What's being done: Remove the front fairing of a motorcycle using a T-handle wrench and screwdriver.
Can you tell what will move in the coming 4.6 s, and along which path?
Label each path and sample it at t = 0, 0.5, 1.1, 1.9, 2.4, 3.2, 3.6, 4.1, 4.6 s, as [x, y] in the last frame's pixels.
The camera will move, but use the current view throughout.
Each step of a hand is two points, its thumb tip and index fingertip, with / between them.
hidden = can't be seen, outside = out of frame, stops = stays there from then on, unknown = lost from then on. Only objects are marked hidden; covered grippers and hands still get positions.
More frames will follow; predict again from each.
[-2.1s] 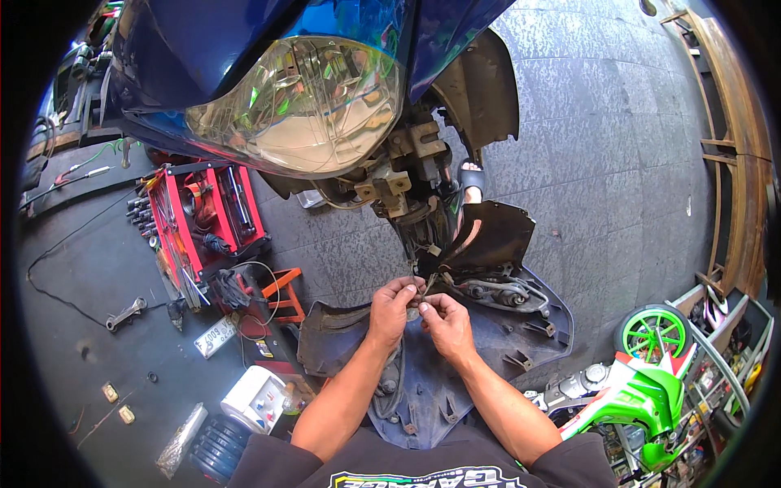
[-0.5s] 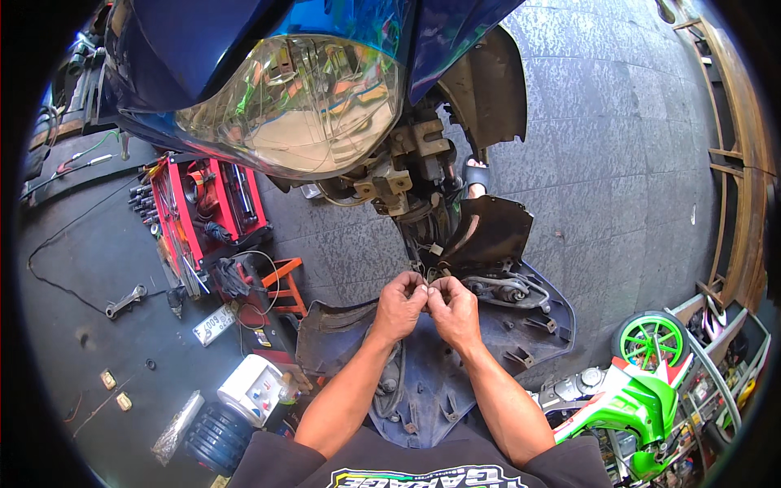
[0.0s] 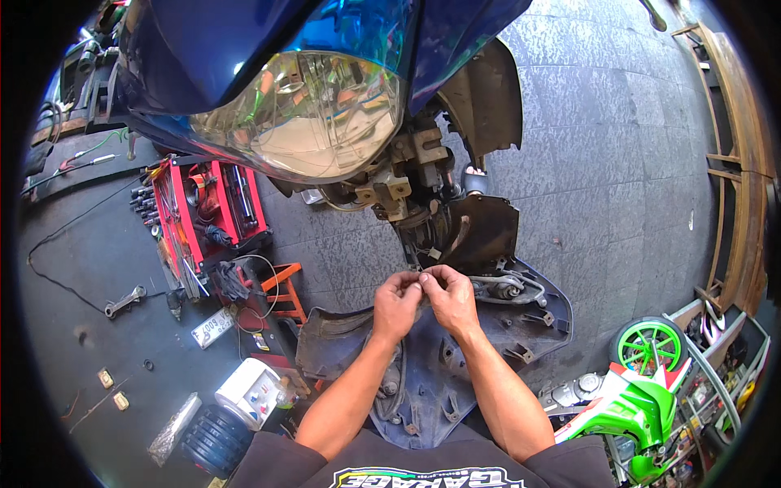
wiring with connector: [421, 278] [420, 275] [425, 275] [423, 276] [427, 279] [430, 289] [431, 295] stops
left hand: [421, 279]/[423, 282] [414, 266]/[419, 278] [417, 268]/[421, 279] [413, 272]/[414, 280] [414, 273]/[418, 280] [414, 287]/[423, 281] [421, 293]/[426, 287] [413, 287]/[425, 288] [410, 293]/[421, 287]
right hand: [425, 276]/[425, 276] [426, 272]/[424, 274] [438, 268]/[439, 273] [438, 269]/[439, 276] [440, 266]/[435, 280] [444, 276]/[439, 282] [442, 289]/[434, 285] [441, 292]/[433, 286] [435, 293]/[428, 290]

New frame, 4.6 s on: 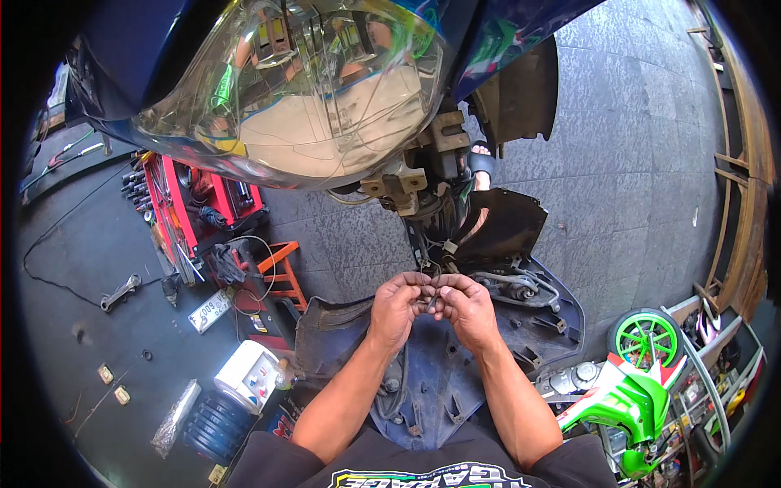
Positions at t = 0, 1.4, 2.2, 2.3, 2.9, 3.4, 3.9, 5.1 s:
blue front fairing: [436, 362] [393, 277] [407, 311] [408, 315] [417, 337] [424, 338] [447, 343] [455, 352]
orange-handled pliers: hidden [174, 222] [174, 222] [171, 222] [156, 223] [267, 357] [429, 356] [476, 291]
wiring with connector: [433, 290] hidden hidden hidden hidden hidden hidden [432, 274]
left hand: [416, 287]/[427, 280] [455, 251]/[455, 248] [184, 221]/[179, 220] [180, 221]/[180, 220] [163, 220]/[154, 224] [281, 378]/[282, 331] [422, 364]/[415, 327] [426, 287]/[408, 262]
right hand: [443, 288]/[435, 283] [501, 370]/[485, 353] [513, 338]/[515, 322] [535, 323]/[535, 317] [457, 393]/[451, 361] [440, 377]/[438, 360] [453, 400]/[444, 362] [487, 312]/[503, 307]

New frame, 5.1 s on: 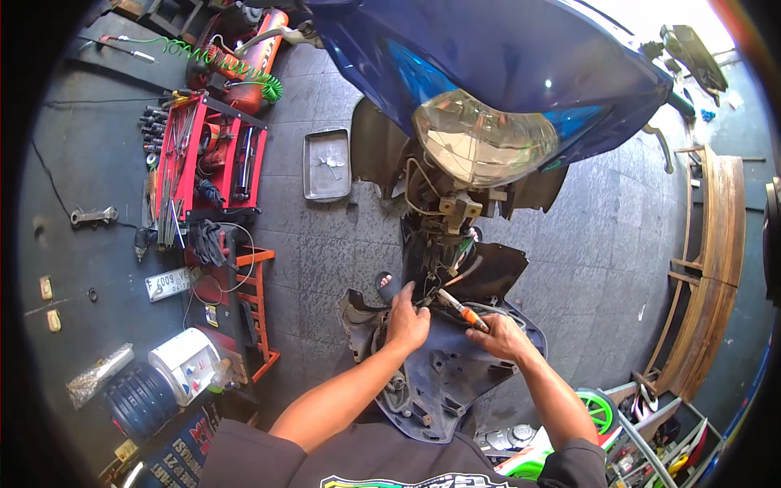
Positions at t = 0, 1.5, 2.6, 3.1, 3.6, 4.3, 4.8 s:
orange-handled pliers: [466, 314] [446, 308] [449, 312] [451, 305] [453, 305] [460, 297] [446, 293]
left hand: [419, 308]/[407, 286] [421, 310]/[419, 306] [424, 311]/[424, 311] [424, 301]/[428, 306] stops
right hand: [471, 333]/[481, 334] [456, 329]/[456, 316] [454, 328]/[470, 328] [451, 322]/[467, 330] [466, 326]/[482, 321] [477, 316]/[489, 306] [463, 311]/[476, 302]

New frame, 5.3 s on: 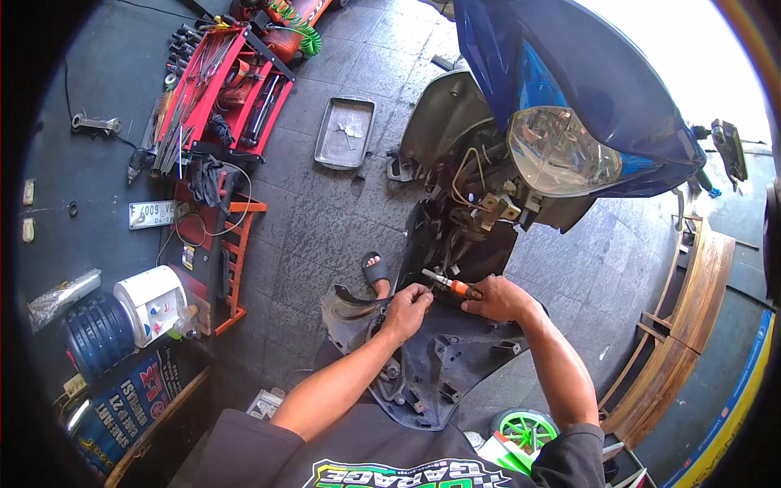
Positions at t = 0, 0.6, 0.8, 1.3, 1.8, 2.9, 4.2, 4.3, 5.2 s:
blue front fairing: [433, 354] [433, 354] [433, 354] [433, 354] [433, 354] [433, 354] [428, 381] [430, 387] [333, 385]
orange-handled pliers: [456, 287] [456, 289] [457, 290] [454, 289] [453, 289] [437, 324] [285, 278] [285, 278] [209, 121]
left hand: [430, 294]/[431, 300] [431, 295]/[432, 300] [431, 295]/[432, 300] [434, 302]/[428, 298] [432, 296]/[427, 299] [430, 327]/[436, 322] [265, 255]/[285, 264] [273, 258]/[288, 266] [217, 131]/[210, 126]
right hand: [465, 308]/[478, 302] [465, 310]/[479, 305] [465, 311]/[480, 306] [460, 308]/[475, 302] [459, 307]/[477, 303] [439, 349]/[449, 333] [427, 429]/[427, 413] [426, 435]/[429, 422] [334, 405]/[369, 414]

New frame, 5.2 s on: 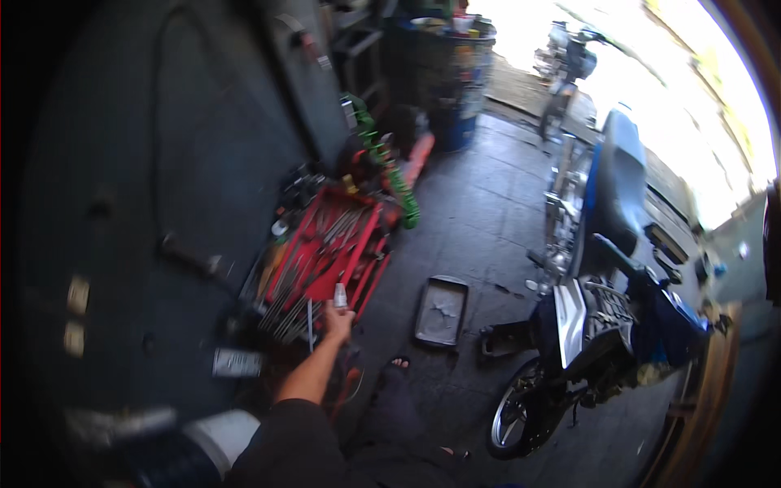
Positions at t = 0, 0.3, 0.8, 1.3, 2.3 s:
left hand: [350, 314]/[340, 306] [334, 256]/[334, 241] [352, 258]/[348, 250] [425, 370]/[426, 362] outside

